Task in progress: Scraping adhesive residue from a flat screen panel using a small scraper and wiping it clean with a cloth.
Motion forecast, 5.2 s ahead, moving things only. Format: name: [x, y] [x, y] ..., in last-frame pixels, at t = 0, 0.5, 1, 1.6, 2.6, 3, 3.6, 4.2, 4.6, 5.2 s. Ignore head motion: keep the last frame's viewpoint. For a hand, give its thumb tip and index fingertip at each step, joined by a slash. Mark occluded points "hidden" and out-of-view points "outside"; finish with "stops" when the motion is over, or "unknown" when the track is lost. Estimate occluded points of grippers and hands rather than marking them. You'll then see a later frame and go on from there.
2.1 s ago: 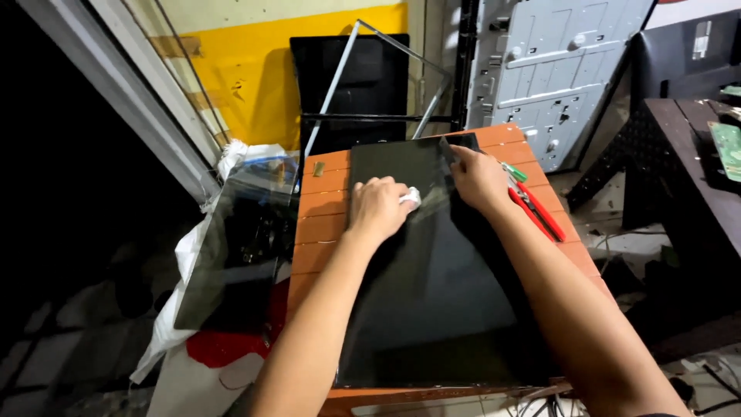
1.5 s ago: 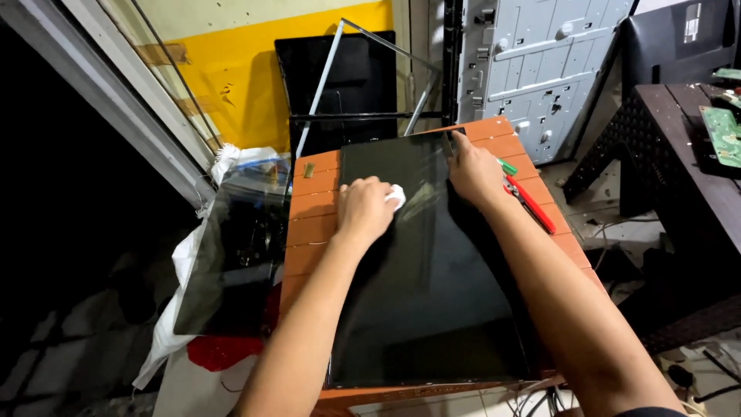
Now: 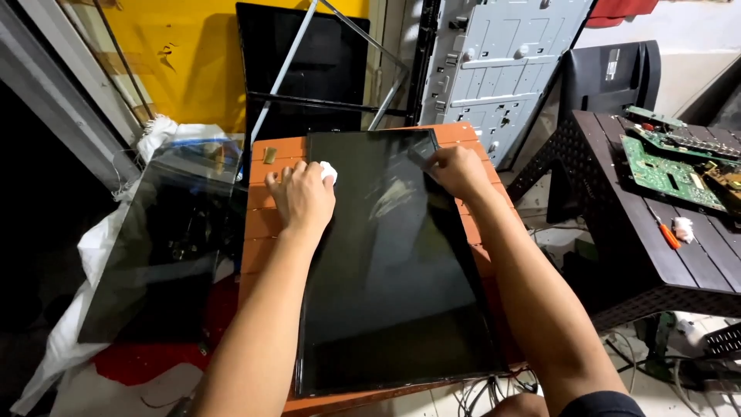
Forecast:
thin metal scraper blade: [421, 160] [422, 156] [426, 155] [419, 151] [408, 159] [410, 157] [438, 149] [430, 146] [408, 157] [402, 156]
right hand: [435, 171]/[427, 167] [437, 164]/[433, 160] [435, 163]/[431, 158] [435, 160]/[431, 156] [421, 161]/[418, 157] [415, 163]/[414, 159] [442, 157]/[441, 150] [434, 153]/[430, 147] [420, 159]/[415, 154] [408, 167]/[407, 162]

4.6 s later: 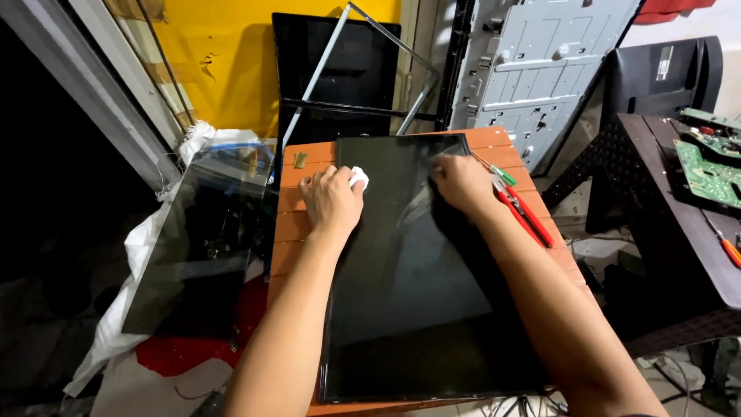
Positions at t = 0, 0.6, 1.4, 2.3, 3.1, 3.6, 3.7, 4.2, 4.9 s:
thin metal scraper blade: [431, 167] [424, 166] [439, 162] [435, 169] [448, 161] [445, 159] [450, 157] [435, 161] [416, 178]
right hand: [443, 169]/[437, 163] [431, 176]/[429, 171] [445, 173]/[444, 168] [451, 179]/[446, 173] [459, 173]/[452, 161] [447, 172]/[443, 162] [452, 169]/[446, 160] [439, 175]/[434, 167] [430, 181]/[425, 171]

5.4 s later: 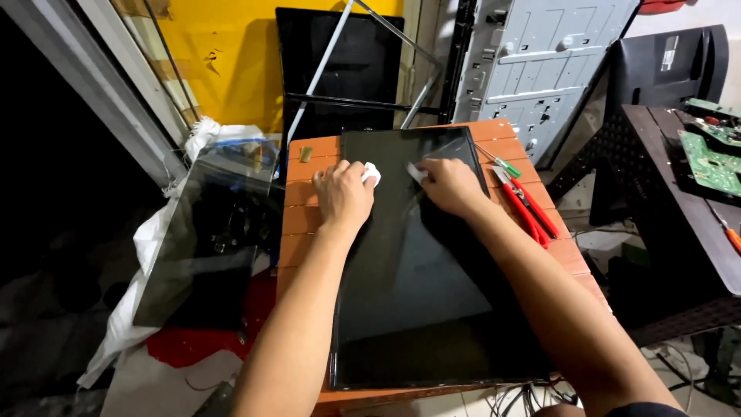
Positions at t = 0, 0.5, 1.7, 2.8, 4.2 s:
crumpled white cloth: [370, 173] [371, 171] [404, 177] [368, 169] [341, 164]
thin metal scraper blade: [416, 173] [409, 174] [471, 125] [487, 123] [412, 168]
left hand: [371, 181]/[364, 174] [370, 180]/[363, 174] [397, 188]/[396, 178] [369, 174]/[365, 167] [343, 170]/[336, 165]
right hand: [429, 179]/[425, 169] [425, 184]/[420, 174] [475, 147]/[477, 130] [485, 142]/[496, 120] [428, 181]/[430, 173]

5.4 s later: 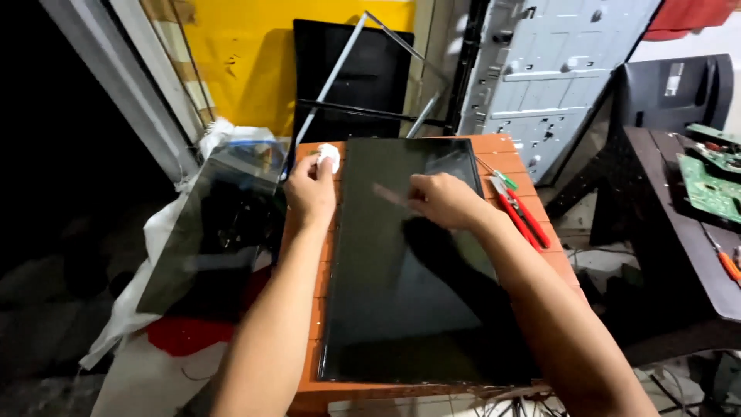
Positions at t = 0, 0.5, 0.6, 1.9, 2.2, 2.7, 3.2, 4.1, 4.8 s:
crumpled white cloth: [329, 156] [328, 163] [330, 162] [342, 176] [347, 182] [351, 174] [353, 177] [377, 185] [414, 181]
thin metal scraper blade: [391, 196] [384, 246] [376, 236] [417, 218] [456, 198] [407, 237] [397, 242] [450, 179] [424, 155]
left hand: [328, 163]/[322, 160] [327, 165]/[323, 163] [326, 165]/[324, 163] [337, 182]/[332, 176] [345, 187]/[338, 181] [351, 179]/[345, 173] [352, 180]/[347, 174] [368, 188]/[365, 179] [416, 185]/[413, 175]
right hand: [414, 211]/[419, 203] [402, 259]/[404, 249] [400, 241]/[401, 232] [428, 231]/[436, 225] [469, 214]/[470, 210] [432, 242]/[432, 236] [426, 244]/[427, 238] [450, 188]/[454, 185] [430, 176]/[434, 176]

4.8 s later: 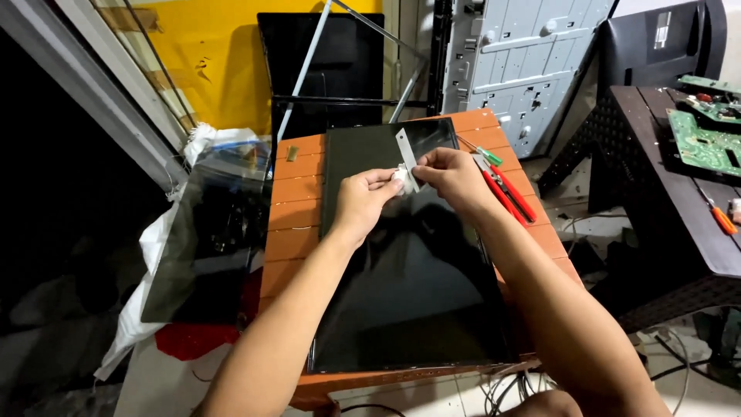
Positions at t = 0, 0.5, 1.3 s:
crumpled white cloth: [401, 177] [360, 165] [373, 197]
thin metal scraper blade: [406, 152] [437, 151] [468, 206]
left hand: [402, 182]/[399, 171] [349, 169]/[348, 161] [363, 193]/[359, 195]
right hand: [415, 172]/[419, 171] [443, 165]/[446, 166] [551, 118]/[490, 135]

